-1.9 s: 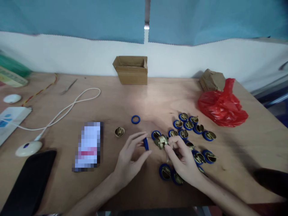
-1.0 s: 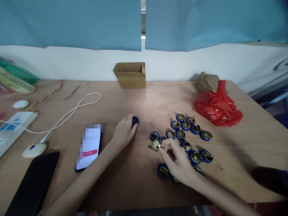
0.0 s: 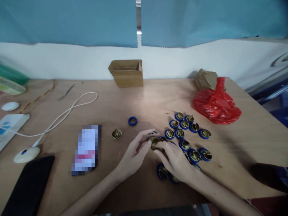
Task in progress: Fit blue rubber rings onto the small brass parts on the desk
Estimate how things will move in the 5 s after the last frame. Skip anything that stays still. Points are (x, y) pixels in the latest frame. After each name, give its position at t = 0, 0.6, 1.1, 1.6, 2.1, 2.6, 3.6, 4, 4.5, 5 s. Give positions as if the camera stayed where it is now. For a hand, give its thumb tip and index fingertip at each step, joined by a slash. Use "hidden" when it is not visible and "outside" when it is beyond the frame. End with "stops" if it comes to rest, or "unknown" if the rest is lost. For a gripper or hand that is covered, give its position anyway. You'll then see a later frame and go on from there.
small brass part: (154, 143) (155, 145) (132, 127) (112, 124) (112, 126) stops
blue rubber ring: (153, 134) (153, 134) (153, 134) (153, 134) (153, 134) (153, 134) (153, 134) (153, 134) (155, 135) (155, 168)
small brass part: (153, 135) (153, 135) (153, 135) (153, 135) (153, 135) (153, 135) (153, 135) (153, 135) (154, 135) (157, 169)
left hand: (151, 142)/(155, 132) (153, 151)/(160, 140) (134, 130)/(137, 123) (117, 123)/(116, 120) (117, 121)/(117, 120) (151, 145)/(154, 149) (152, 120)/(152, 123) (151, 117)/(150, 121) (156, 138)/(155, 135) (154, 176)/(158, 156)
right hand: (156, 151)/(155, 149) (157, 152)/(162, 160) (165, 146)/(164, 152) (159, 149)/(158, 152) (161, 145)/(156, 146) (159, 143)/(156, 147) (163, 146)/(159, 148) (179, 138)/(173, 142) (176, 140)/(171, 145) (161, 177)/(160, 165)

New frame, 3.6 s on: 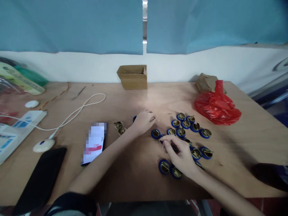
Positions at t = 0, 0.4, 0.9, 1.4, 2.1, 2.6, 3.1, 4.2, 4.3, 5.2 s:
blue rubber ring: (156, 134) (156, 134) (157, 133) (158, 161) outside outside outside outside outside outside
small brass part: (156, 133) (156, 133) (157, 133) (159, 159) outside outside outside outside outside outside
left hand: (155, 119)/(155, 122) (154, 116)/(153, 120) (159, 136)/(158, 133) (156, 165)/(160, 148) outside/(144, 215) outside outside outside outside outside
right hand: (165, 140)/(161, 142) (179, 133)/(174, 136) (176, 134)/(172, 138) (162, 166)/(161, 155) outside outside outside outside outside outside

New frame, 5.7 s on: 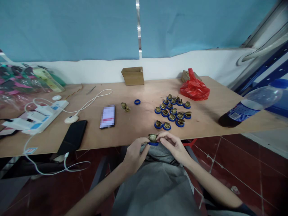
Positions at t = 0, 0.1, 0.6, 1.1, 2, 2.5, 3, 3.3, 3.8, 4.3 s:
blue rubber ring: (153, 143) (154, 145) (139, 129) (138, 100) (136, 101) stops
small brass part: (153, 138) (154, 139) (156, 131) (155, 136) (150, 144) (150, 148) (148, 148) (150, 150) (147, 148) (147, 147)
left hand: (147, 143)/(148, 141) (149, 145)/(150, 144) (136, 127)/(138, 126) (138, 98)/(136, 97) (148, 141)/(156, 146) (153, 154)/(153, 144) (152, 153)/(152, 145) (153, 156)/(154, 147) (151, 153)/(151, 144) (150, 150)/(150, 142)
right hand: (160, 139)/(157, 140) (163, 138)/(157, 138) (160, 138)/(155, 131) (158, 141)/(152, 135) (157, 149)/(151, 151) (155, 147)/(156, 150) (154, 151)/(154, 155) (153, 150)/(159, 158) (156, 146)/(159, 157) (158, 144)/(163, 152)

